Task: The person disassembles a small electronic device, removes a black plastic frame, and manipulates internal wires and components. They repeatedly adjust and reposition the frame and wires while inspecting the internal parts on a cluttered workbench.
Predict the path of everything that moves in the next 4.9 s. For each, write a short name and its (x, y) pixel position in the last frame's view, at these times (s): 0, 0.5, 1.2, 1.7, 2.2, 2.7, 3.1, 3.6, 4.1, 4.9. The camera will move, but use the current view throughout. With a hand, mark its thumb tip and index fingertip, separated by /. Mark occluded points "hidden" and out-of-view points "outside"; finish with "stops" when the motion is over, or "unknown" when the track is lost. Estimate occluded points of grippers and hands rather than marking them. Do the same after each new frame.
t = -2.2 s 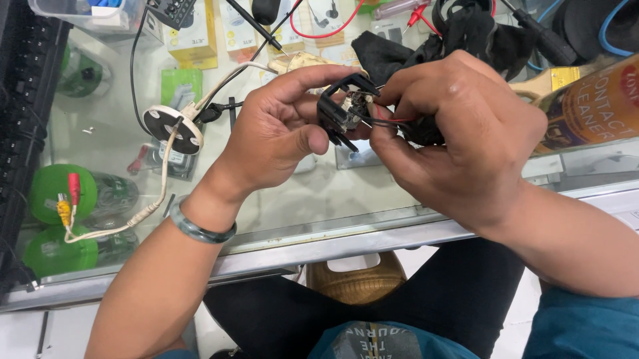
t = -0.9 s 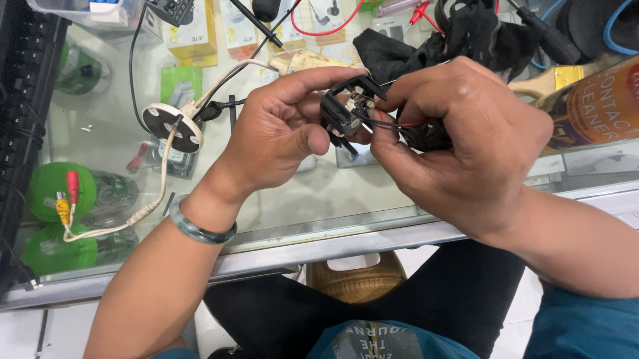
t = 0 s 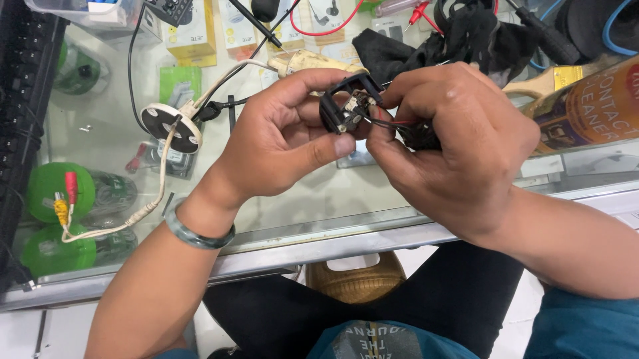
left hand: (348, 146)/(352, 82) (354, 132)/(363, 71) (353, 133)/(363, 76) (349, 124)/(367, 95) (350, 128)/(364, 89) (332, 114)/(368, 85) (325, 107)/(368, 96) (323, 106)/(353, 103) (323, 109)/(350, 101) (330, 112)/(358, 84)
right hand: (381, 101)/(406, 121) (388, 94)/(412, 120) (385, 93)/(405, 120) (382, 103)/(415, 107) (378, 107)/(411, 112) (391, 89)/(405, 106) (385, 89)/(416, 120) (387, 97)/(414, 124) (387, 106)/(415, 133) (397, 97)/(416, 129)

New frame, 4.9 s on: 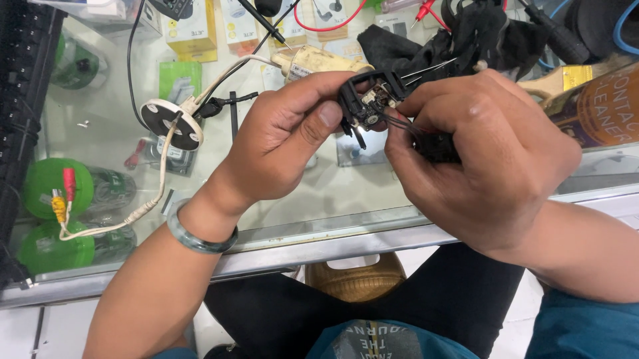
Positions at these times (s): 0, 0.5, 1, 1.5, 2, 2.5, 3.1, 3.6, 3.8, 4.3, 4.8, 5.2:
black plastic camera frame with wired circuit boards: (370, 101) (372, 100) (363, 95) (347, 90) (348, 91) (353, 97) (360, 107) (355, 98) (355, 95) (354, 88) (343, 89) (344, 85)
left hand: (335, 110)/(365, 81) (337, 108)/(365, 80) (366, 129)/(366, 83) (347, 101)/(343, 80) (348, 102)/(346, 83) (357, 110)/(351, 96) (362, 121)/(359, 110) (359, 115)/(353, 102) (358, 114)/(359, 88) (329, 101)/(354, 50) (312, 97)/(350, 61) (310, 88)/(346, 48)
right hand: (405, 95)/(424, 128) (402, 95)/(427, 123) (398, 90)/(406, 113) (387, 90)/(404, 101) (402, 74)/(409, 91) (387, 82)/(393, 88) (394, 79)/(394, 79) (391, 91)/(389, 73) (400, 72)/(378, 49) (391, 72)/(379, 51) (377, 80)/(365, 57) (376, 75)/(374, 53)

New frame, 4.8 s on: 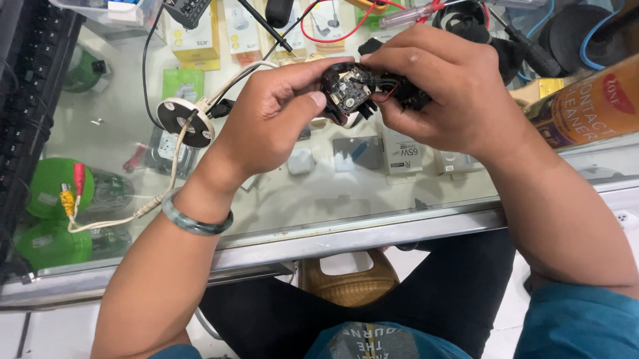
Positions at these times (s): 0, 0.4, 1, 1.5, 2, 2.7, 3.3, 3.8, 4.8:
black plastic camera frame with wired circuit boards: (348, 90) (349, 86) (354, 85) (352, 91) (353, 91) (360, 80) (361, 81) (362, 87) (361, 97)
left hand: (321, 96)/(354, 66) (320, 88)/(351, 55) (326, 82)/(333, 60) (330, 81)/(338, 61) (330, 80)/(340, 59) (332, 81)/(336, 53) (339, 87)/(345, 57) (336, 83)/(347, 54) (340, 90)/(353, 66)
right hand: (378, 83)/(368, 62) (377, 79)/(377, 58) (382, 83)/(370, 60) (373, 83)/(368, 64) (379, 75)/(370, 75) (393, 73)/(391, 69) (392, 72)/(385, 71) (405, 65)/(392, 68) (397, 77)/(376, 84)

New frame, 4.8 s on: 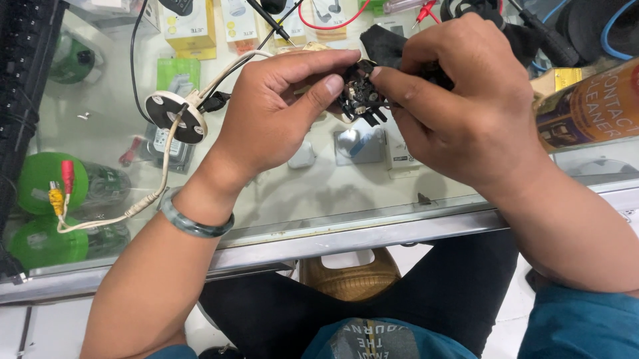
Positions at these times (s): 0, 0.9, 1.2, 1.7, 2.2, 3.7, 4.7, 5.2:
black plastic camera frame with wired circuit boards: (362, 91) (364, 93) (364, 93) (361, 94) (362, 94) (360, 79) (350, 78) (353, 82)
left hand: (339, 83)/(354, 56) (341, 85)/(357, 58) (342, 85)/(358, 58) (341, 84)/(354, 60) (341, 87)/(355, 60) (337, 85)/(342, 47) (328, 83)/(334, 42) (333, 89)/(342, 53)
right hand: (402, 68)/(378, 76) (398, 67)/(380, 74) (406, 67)/(381, 76) (399, 64)/(378, 77) (386, 68)/(384, 82) (389, 74)/(383, 31) (375, 79)/(375, 70) (389, 79)/(380, 67)

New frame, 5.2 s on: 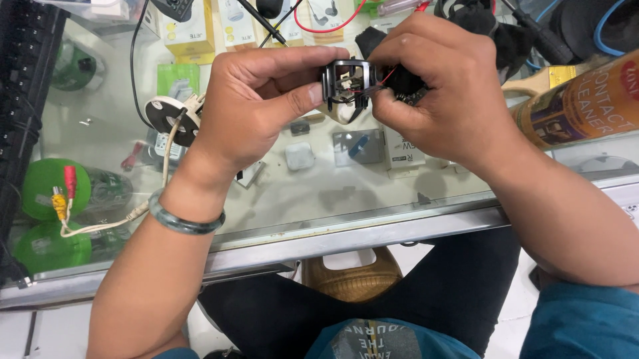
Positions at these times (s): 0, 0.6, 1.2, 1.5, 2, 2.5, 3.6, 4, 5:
black plastic camera frame with wired circuit boards: (347, 84) (354, 83) (359, 75) (356, 78) (356, 81) (355, 84) (358, 79) (358, 74) (354, 75)
left hand: (327, 91)/(336, 56) (333, 94)/(335, 55) (338, 106)/(332, 61) (334, 104)/(329, 64) (331, 100)/(326, 60) (332, 100)/(323, 62) (333, 96)/(326, 59) (338, 87)/(330, 46) (341, 86)/(333, 45)
right hand: (383, 81)/(373, 69) (381, 75)/(373, 67) (371, 61)/(386, 51) (368, 71)/(392, 74) (374, 80)/(386, 80) (370, 81)/(386, 88) (373, 74)/(391, 79) (383, 68)/(394, 72) (383, 72)/(386, 84)

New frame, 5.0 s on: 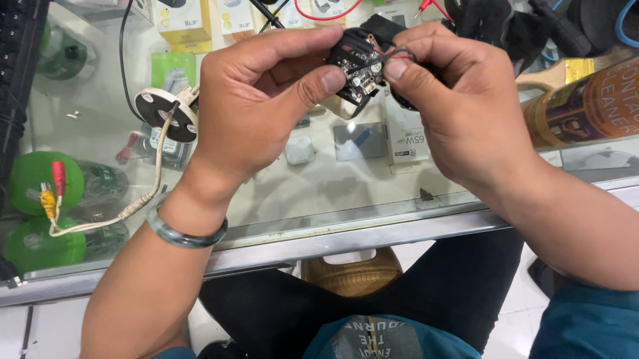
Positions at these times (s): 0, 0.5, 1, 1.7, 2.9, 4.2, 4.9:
black plastic camera frame with wired circuit boards: (356, 67) (357, 62) (357, 65) (352, 76) (340, 79) (355, 61) (360, 70)
left hand: (342, 79)/(334, 34) (340, 77)/(329, 35) (342, 81)/(337, 41) (324, 66)/(327, 42) (330, 71)/(335, 30) (324, 64)/(341, 15) (332, 70)/(348, 27)
right hand: (388, 64)/(391, 77) (383, 59)/(388, 65) (377, 63)/(377, 67) (378, 76)/(383, 76) (352, 98)/(360, 92) (377, 53)/(415, 61) (390, 56)/(415, 75)

